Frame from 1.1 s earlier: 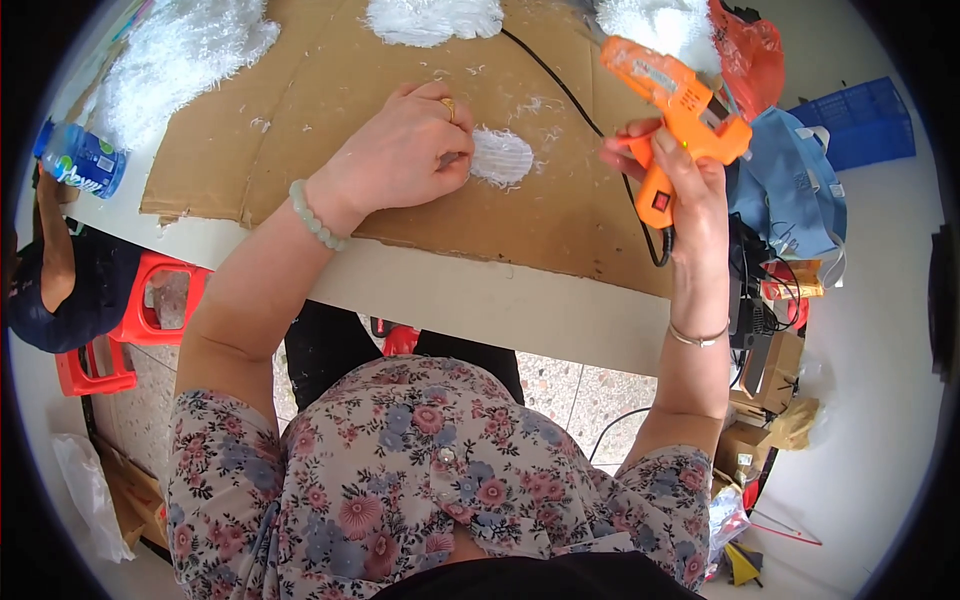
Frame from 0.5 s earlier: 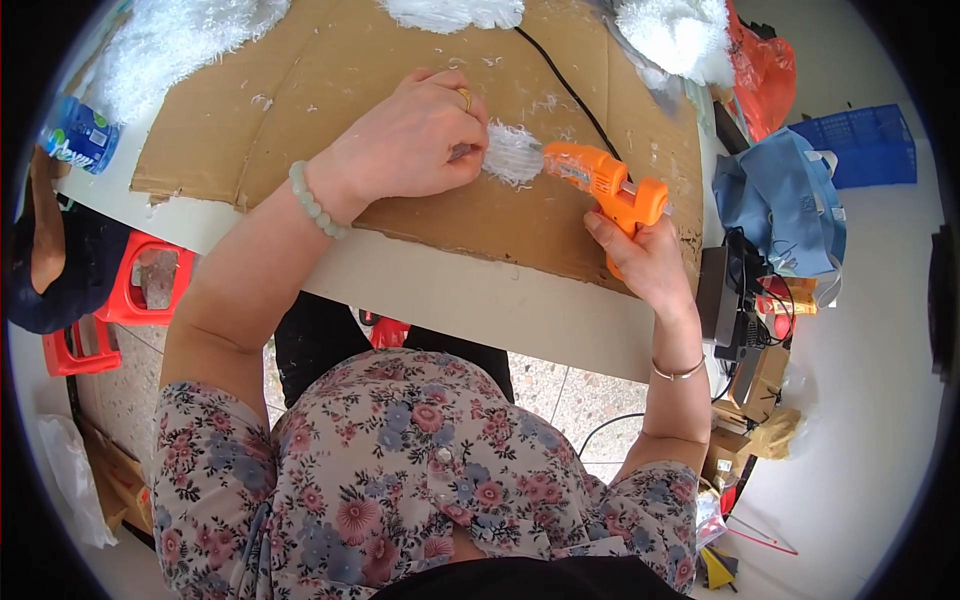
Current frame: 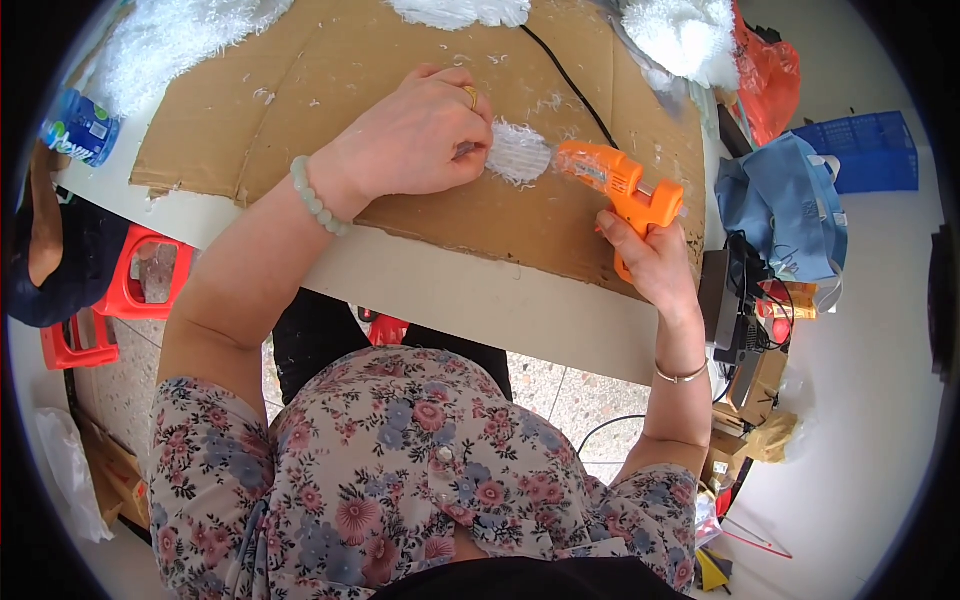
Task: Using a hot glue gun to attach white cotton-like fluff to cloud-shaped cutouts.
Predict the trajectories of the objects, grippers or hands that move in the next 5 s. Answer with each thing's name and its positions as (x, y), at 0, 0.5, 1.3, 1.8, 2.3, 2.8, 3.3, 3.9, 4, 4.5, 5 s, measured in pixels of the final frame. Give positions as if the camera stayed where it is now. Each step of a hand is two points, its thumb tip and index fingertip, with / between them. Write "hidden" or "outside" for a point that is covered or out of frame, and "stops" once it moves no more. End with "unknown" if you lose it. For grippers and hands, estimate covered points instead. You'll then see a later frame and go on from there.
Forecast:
orange hot glue gun: (626, 181) (618, 181) (616, 200) (600, 197) (583, 186) (625, 182) (659, 156) (651, 154) (651, 154) (644, 153) (637, 147)
white fluffy cloud cutout: (498, 150) (497, 150) (495, 150) (496, 147) (487, 149) (491, 148) (501, 148) (499, 141) (497, 141) (480, 127) (459, 116)
left hand: (470, 147)/(457, 153) (470, 147)/(461, 152) (466, 146)/(461, 151) (457, 142)/(466, 148) (453, 132)/(485, 129) (455, 128)/(487, 116) (491, 179)/(497, 146) (487, 146)/(480, 142) (483, 136)/(482, 134) (512, 165)/(513, 142) (481, 126)/(508, 108)
right hand: (603, 218)/(606, 215) (601, 217)/(605, 216) (603, 235)/(608, 233) (587, 235)/(597, 228) (572, 227)/(586, 214) (603, 217)/(605, 216) (656, 156)/(631, 165) (647, 156)/(619, 162) (646, 155)/(618, 161) (636, 152)/(611, 157) (627, 145)/(603, 152)

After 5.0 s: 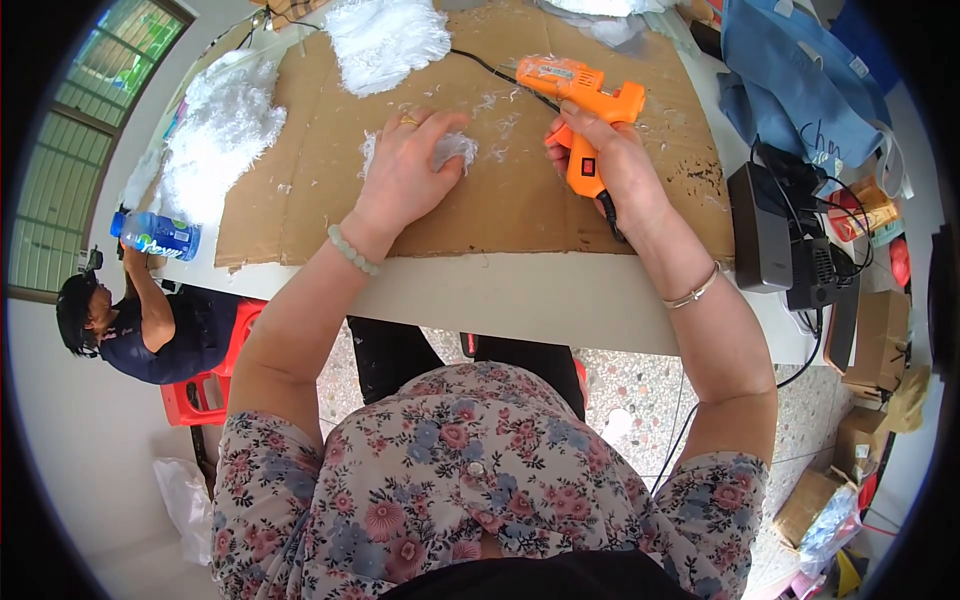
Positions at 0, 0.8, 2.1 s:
orange hot glue gun: (583, 102) (587, 98) (498, 100)
left hand: (448, 152)/(459, 128) (432, 163)/(447, 160) (435, 220)/(423, 183)
right hand: (570, 105)/(556, 125) (572, 100)/(557, 115) (482, 112)/(473, 116)

